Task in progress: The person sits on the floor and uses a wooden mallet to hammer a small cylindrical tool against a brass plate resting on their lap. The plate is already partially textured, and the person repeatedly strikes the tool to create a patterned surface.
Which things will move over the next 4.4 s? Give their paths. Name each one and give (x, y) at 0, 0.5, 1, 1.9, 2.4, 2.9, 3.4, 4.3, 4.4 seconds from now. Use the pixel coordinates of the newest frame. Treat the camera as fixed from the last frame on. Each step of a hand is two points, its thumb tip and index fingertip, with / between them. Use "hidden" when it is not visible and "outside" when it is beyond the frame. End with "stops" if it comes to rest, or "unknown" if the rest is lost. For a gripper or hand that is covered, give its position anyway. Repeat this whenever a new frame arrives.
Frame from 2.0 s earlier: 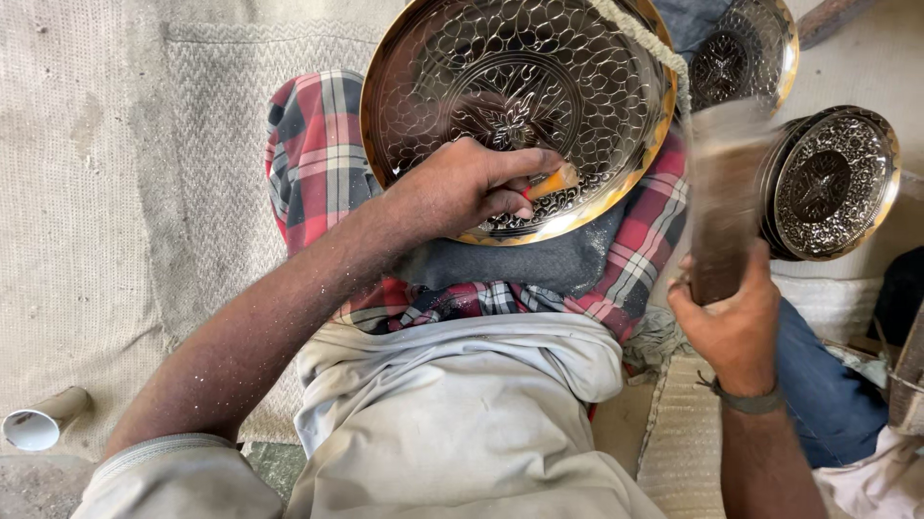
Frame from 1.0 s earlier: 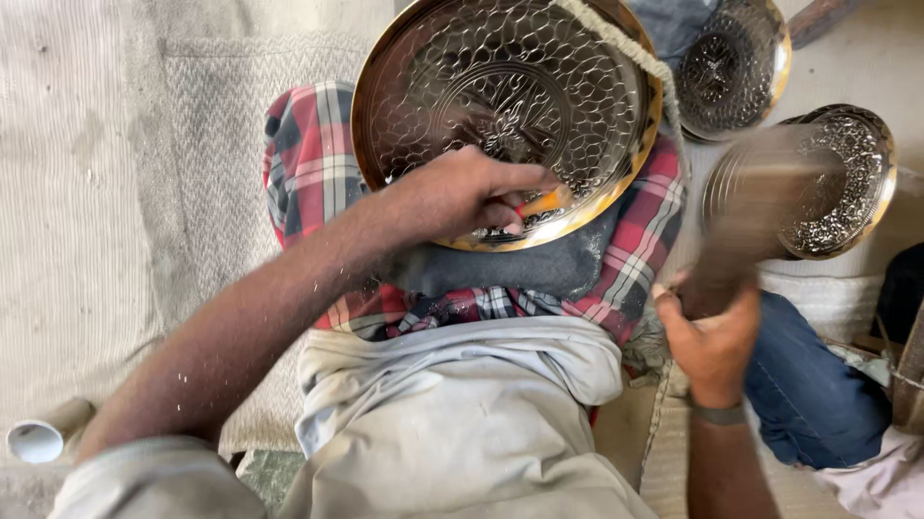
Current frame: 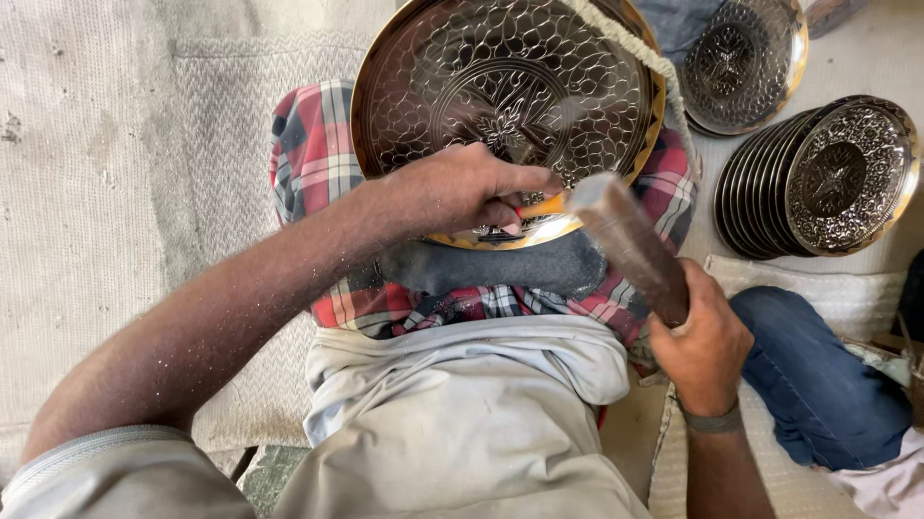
wooden mallet stick: (635, 251) (721, 243) (662, 244) (692, 225) (798, 229) (638, 222) (734, 209) (745, 188) (663, 185)
small orange-handled chisel: (540, 209) (542, 208) (543, 209) (536, 160) (535, 175) (528, 178) (526, 183) (502, 151) (500, 152)
left hand: (521, 231)/(563, 188) (520, 227)/(562, 185) (520, 223)/(563, 190) (525, 192)/(556, 130) (514, 198)/(560, 153) (509, 200)/(564, 157) (508, 199)/(559, 162) (496, 181)/(517, 121) (487, 184)/(507, 122)
right hand: (649, 306)/(687, 263) (657, 307)/(692, 262) (648, 300)/(685, 260) (621, 288)/(669, 248) (654, 266)/(717, 233) (644, 276)/(691, 230) (645, 271)/(692, 233) (654, 265)/(697, 224) (657, 262)/(697, 214)

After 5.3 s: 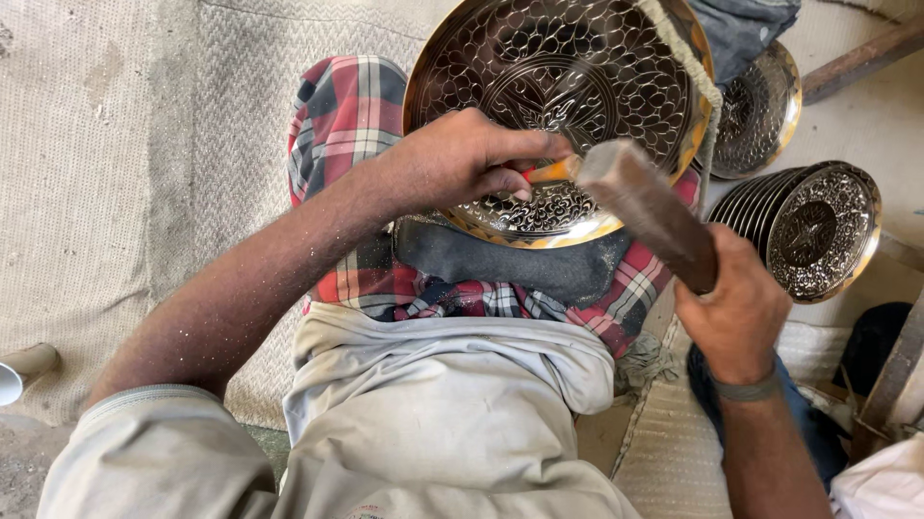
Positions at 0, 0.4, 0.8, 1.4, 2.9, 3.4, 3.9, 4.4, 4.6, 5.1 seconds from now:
wooden mallet stick: (654, 215) (661, 213) (649, 205) (668, 115) (633, 155) (691, 108) (603, 140) (615, 116) (605, 130) (608, 135)
small orange-handled chisel: (549, 173) (549, 171) (547, 166) (499, 155) (503, 149) (462, 156) (474, 168) stops
left hand: (530, 197)/(570, 150) (531, 192)/(573, 148) (534, 186)/(572, 136) (500, 178)/(495, 124) (501, 178)/(503, 122) (482, 179)/(451, 133) (491, 190)/(461, 143) (493, 191)/(470, 145) stops
right hand: (669, 271)/(719, 220) (685, 265)/(726, 223) (681, 268)/(727, 221) (673, 225)/(761, 134) (717, 226)/(710, 144) (687, 217)/(728, 122) (706, 202)/(672, 91) (727, 208)/(658, 118) (720, 218)/(651, 124) (736, 217)/(686, 123)

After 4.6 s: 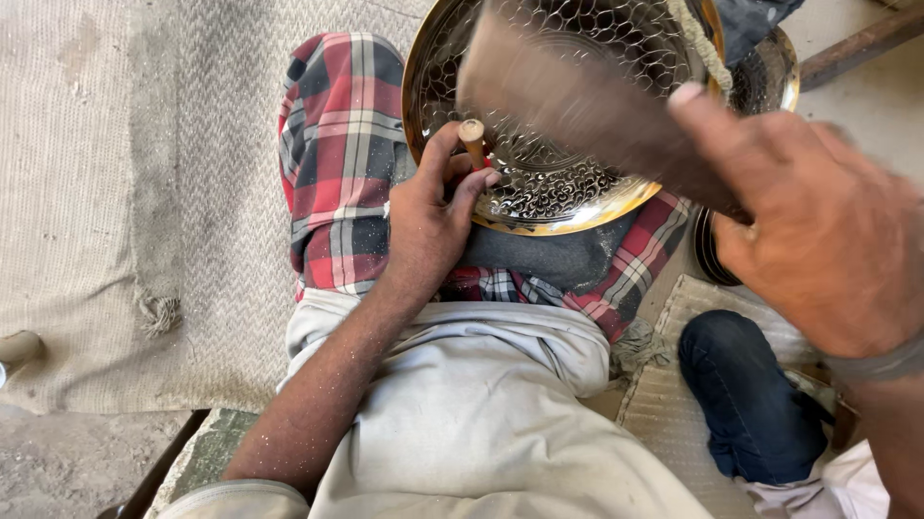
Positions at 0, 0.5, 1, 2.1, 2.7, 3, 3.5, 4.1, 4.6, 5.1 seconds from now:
wooden mallet stick: (614, 115) (616, 120) (624, 110) (613, 114) (628, 154) (611, 131) (756, 154) (789, 173) (697, 205) (683, 201)
small orange-handled chisel: (476, 148) (479, 150) (457, 146) (481, 149) (488, 159) (508, 156) (544, 149) (555, 157) (555, 161) (551, 164)
left hand: (487, 175)/(465, 125) (489, 177)/(469, 125) (483, 163)/(446, 122) (494, 170)/(469, 126) (496, 178)/(479, 132) (501, 172)/(477, 137) (542, 179)/(551, 118) (548, 186)/(563, 127) (550, 187)/(568, 129) (545, 191)/(567, 138)
right hand: (724, 208)/(664, 109) (740, 207)/(701, 110) (729, 201)/(719, 96) (746, 201)/(678, 121) (766, 213)/(698, 131) (743, 208)/(722, 89) (705, 255)/(788, 164) (730, 273)/(781, 199) (732, 275)/(784, 215) (733, 273)/(779, 202)

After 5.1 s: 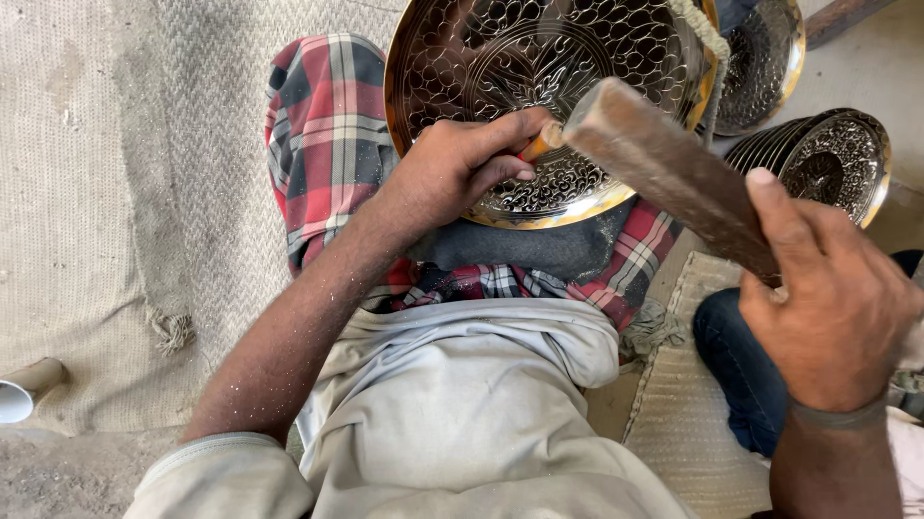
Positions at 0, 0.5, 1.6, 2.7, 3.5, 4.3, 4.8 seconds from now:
wooden mallet stick: (679, 176) (855, 222) (734, 160) (854, 187) (737, 113) (628, 159) (641, 164)
small orange-handled chisel: (536, 147) (539, 143) (543, 157) (543, 152) (486, 159) (499, 166) (507, 171)
left hand: (532, 176)/(550, 119) (533, 176)/(546, 110) (537, 187)/(554, 128) (537, 184)/(555, 128) (501, 180)/(481, 140) (507, 182)/(496, 148) (512, 186)/(499, 135)
right hand: (738, 248)/(780, 170) (737, 250)/(839, 181) (722, 266)/(754, 184) (727, 254)/(846, 180) (688, 195)/(773, 82) (744, 222)/(715, 130) (779, 232)/(729, 152)

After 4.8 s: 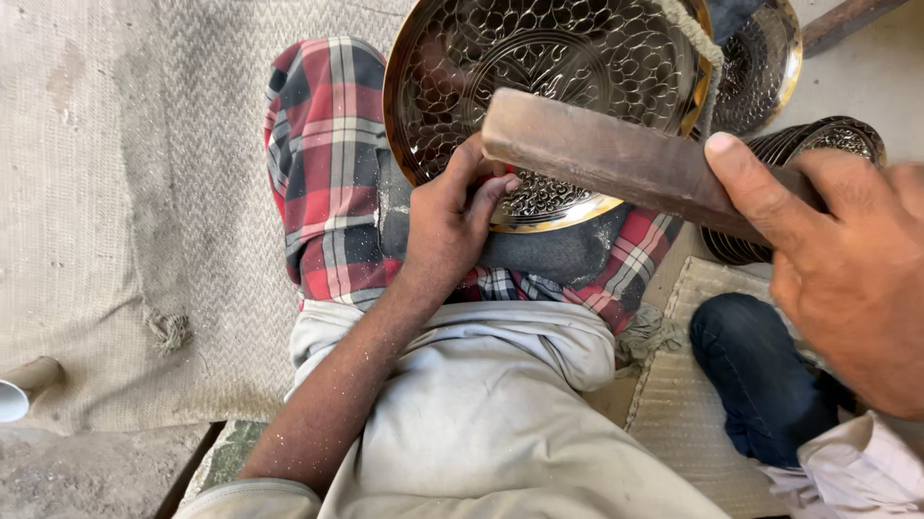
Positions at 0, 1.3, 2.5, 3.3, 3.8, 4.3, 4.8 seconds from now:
wooden mallet stick: (642, 163) (835, 126) (656, 160) (699, 259) (664, 253) (698, 256) (701, 259)
small orange-handled chisel: (505, 169) (510, 156) hidden (602, 180) (593, 185) stops
left hand: (511, 184)/(497, 132) (523, 176)/(508, 135) (509, 174)/(499, 127) (575, 198)/(634, 169) (567, 200)/(624, 175) stops
right hand: (785, 233)/(733, 152) (765, 227)/(832, 144) (788, 244)/(753, 172) (615, 327)/(659, 299) (656, 301)/(708, 270) (647, 300)/(694, 267) (652, 293)/(706, 266)

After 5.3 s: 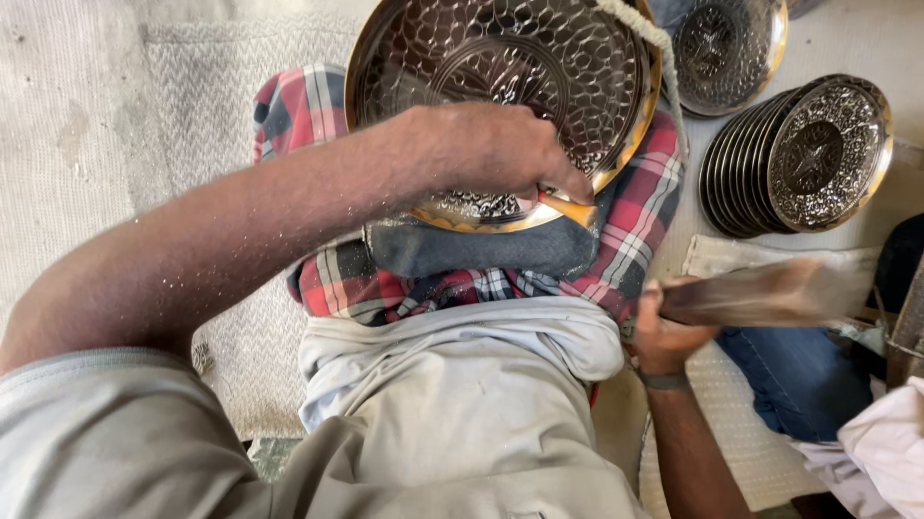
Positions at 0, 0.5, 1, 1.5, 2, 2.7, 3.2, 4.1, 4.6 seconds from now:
wooden mallet stick: (751, 297) (678, 87) (652, 173) (690, 176) (632, 204) (628, 213) (625, 202) (640, 207) (712, 195)
small orange-handled chisel: (566, 208) (484, 113) (518, 174) (524, 174) stops
left hand: (544, 196)/(592, 207) (485, 141)/(488, 82) (500, 205)/(531, 146) (508, 206)/(536, 150) (507, 203)/(539, 152) (505, 203)/(541, 157) (508, 203)/(536, 148) (509, 198)/(541, 147) (510, 197)/(546, 146)
right hand: (646, 287)/(680, 269) (603, 170)/(670, 123) (640, 240)/(678, 203) (650, 259)/(677, 210) (657, 267)/(684, 212) (663, 270)/(677, 217) (659, 273)/(678, 212) (673, 282)/(690, 205) (678, 271)/(754, 198)

